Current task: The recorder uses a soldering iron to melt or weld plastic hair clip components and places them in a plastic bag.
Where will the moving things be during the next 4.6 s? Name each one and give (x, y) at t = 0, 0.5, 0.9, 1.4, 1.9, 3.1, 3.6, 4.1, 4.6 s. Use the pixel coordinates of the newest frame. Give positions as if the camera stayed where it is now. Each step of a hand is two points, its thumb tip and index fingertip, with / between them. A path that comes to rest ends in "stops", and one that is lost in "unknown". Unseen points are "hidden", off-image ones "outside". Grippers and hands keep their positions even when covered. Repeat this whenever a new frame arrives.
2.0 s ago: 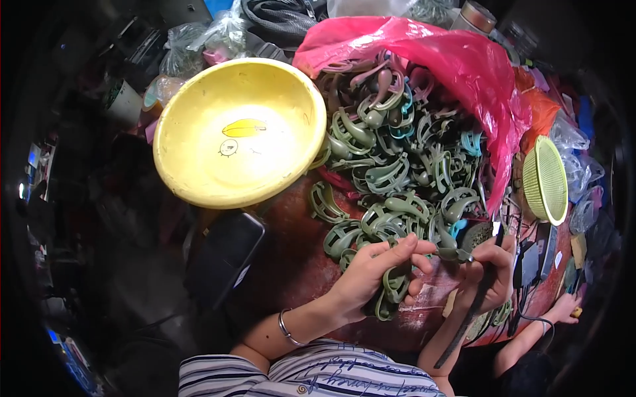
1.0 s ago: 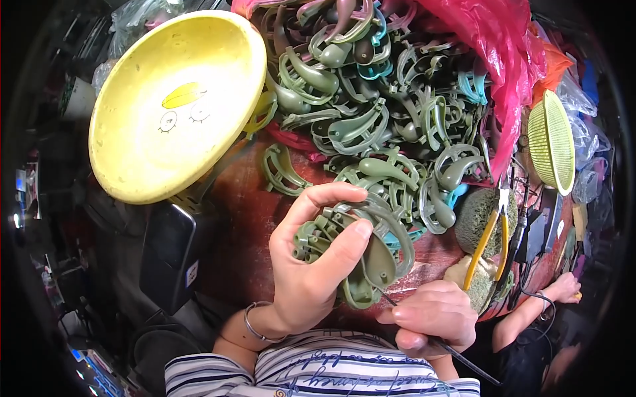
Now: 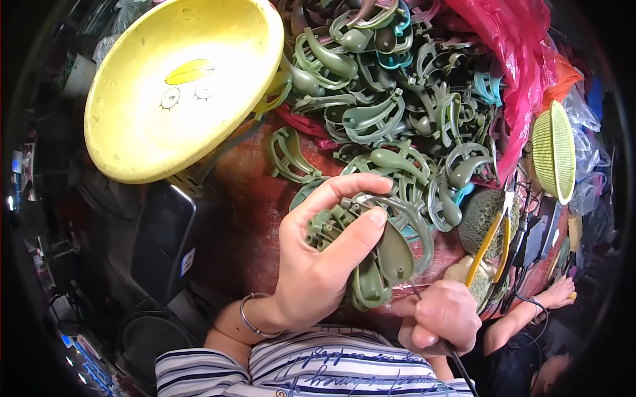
bunch of green plastic hair clip parts: (374, 248) (370, 249) (375, 251) (388, 274) (386, 281) (344, 295) (357, 308) (366, 320) (366, 322)
thin dark trimming knife: (448, 345) (464, 332) (466, 349) (452, 325) (496, 305) (448, 355) (431, 367) (416, 351) (419, 349)
black soldering iron: (502, 275) (502, 275) (502, 275) (502, 275) (502, 275) (502, 275) (473, 354) (412, 321) (412, 313)
left hand: (377, 217)/(374, 186) (379, 214)/(381, 189) (378, 223)/(374, 188) (406, 256)/(410, 212) (410, 266)/(420, 230) (373, 303)/(386, 276) (378, 312)/(394, 284) (375, 319)/(400, 289) (379, 321)/(405, 287)
right hand: (384, 331)/(411, 306) (394, 327)/(422, 305) (394, 327)/(406, 318) (421, 297)/(434, 288) (492, 283)/(502, 235) (458, 327)/(462, 335) (431, 343)/(439, 344) (387, 339)/(412, 328) (386, 341)/(412, 328)

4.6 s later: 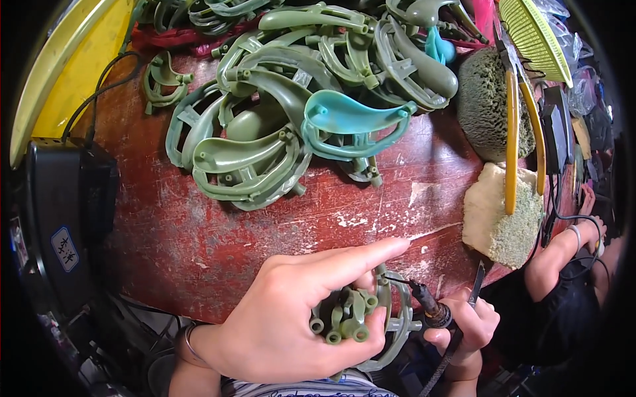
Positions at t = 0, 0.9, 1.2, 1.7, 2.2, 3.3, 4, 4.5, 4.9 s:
bunch of green plastic hair clip parts: (360, 318) (359, 321) (359, 320) (360, 319) (369, 344) (90, 20) stops
thin dark trimming knife: (457, 332) (457, 332) (458, 332) (457, 337) (437, 348) (469, 348) (488, 344) (482, 359) (484, 362)
black soldering iron: (430, 307) (403, 294) (393, 290) (503, 325) (504, 364) (462, 390) (521, 395) outside outside
green plastic hair clip part: (244, 165) (244, 165) (244, 165) (244, 165) (244, 165) (244, 165) (378, 295) (384, 302) (386, 306)
left hand: (374, 315)/(404, 242) (376, 316)/(403, 241) (376, 316)/(401, 240) (382, 317)/(398, 233) (386, 342)/(440, 317) (229, 53)/(215, 57) (378, 288)/(371, 286) (373, 281)/(369, 291) (376, 282)/(371, 293)
right hand: (405, 335)/(439, 304) (414, 340)/(443, 306) (410, 337)/(441, 305) (440, 339)/(435, 307) (396, 320)/(411, 295) (421, 340)/(398, 327) (466, 339)/(454, 303) (441, 365)/(435, 343) (457, 358)/(447, 341)

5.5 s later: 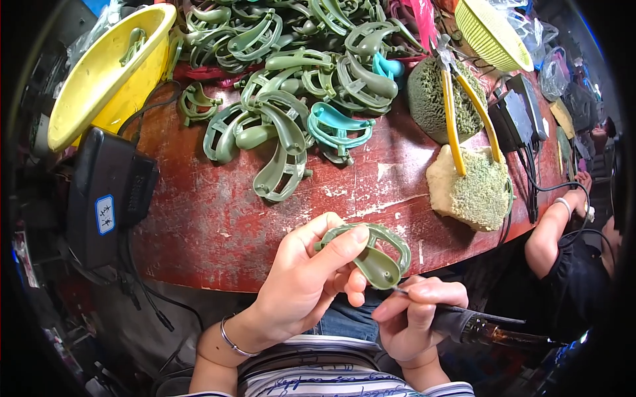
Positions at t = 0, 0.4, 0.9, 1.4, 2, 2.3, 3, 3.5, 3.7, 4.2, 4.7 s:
thin dark trimming knife: (459, 309) (454, 298) (460, 259) (458, 270) (450, 253) (459, 245) (462, 253) (445, 299) (444, 304) (439, 296) (451, 311)
black soldering iron: (479, 330) (481, 326) (471, 291) (475, 303) (458, 280) (473, 264) (472, 273) (469, 319) (468, 325) (471, 324) (477, 336)
green plastic hair clip part: (374, 255) (373, 255) (377, 257) (383, 263) (355, 254) (295, 258) (278, 233) (292, 267) (291, 270) (286, 271) (284, 280)
green plastic hair clip part: (280, 173) (280, 173) (280, 173) (280, 173) (280, 173) (280, 173) (340, 230) (347, 245) (347, 248) stops
left hand: (357, 226)/(359, 242) (359, 228)/(360, 242) (378, 254)/(366, 240) (389, 263)/(386, 235) (363, 264)/(373, 224) (340, 243)/(352, 230) (340, 233)/(329, 228) (334, 237)/(341, 236) (335, 242)/(344, 242) (333, 240)/(338, 242) (335, 250)/(326, 248)
right hand: (417, 315)/(415, 291) (425, 300)/(422, 283) (417, 279)/(404, 283) (418, 300)/(388, 300) (403, 277)/(391, 285) (425, 255)/(407, 268) (422, 260)/(405, 264) (405, 305)/(392, 285) (392, 303)/(386, 288) (398, 290)/(405, 273) (406, 301)/(411, 282)

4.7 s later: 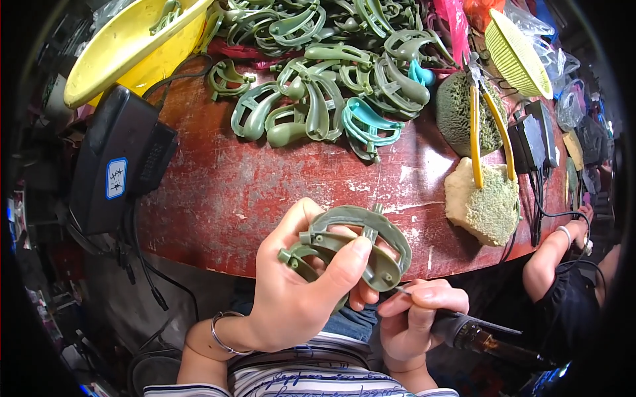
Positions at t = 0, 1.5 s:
thin dark trimming knife: (459, 315) (443, 294)
right hand: (417, 301)/(424, 283) (438, 295)/(439, 275)

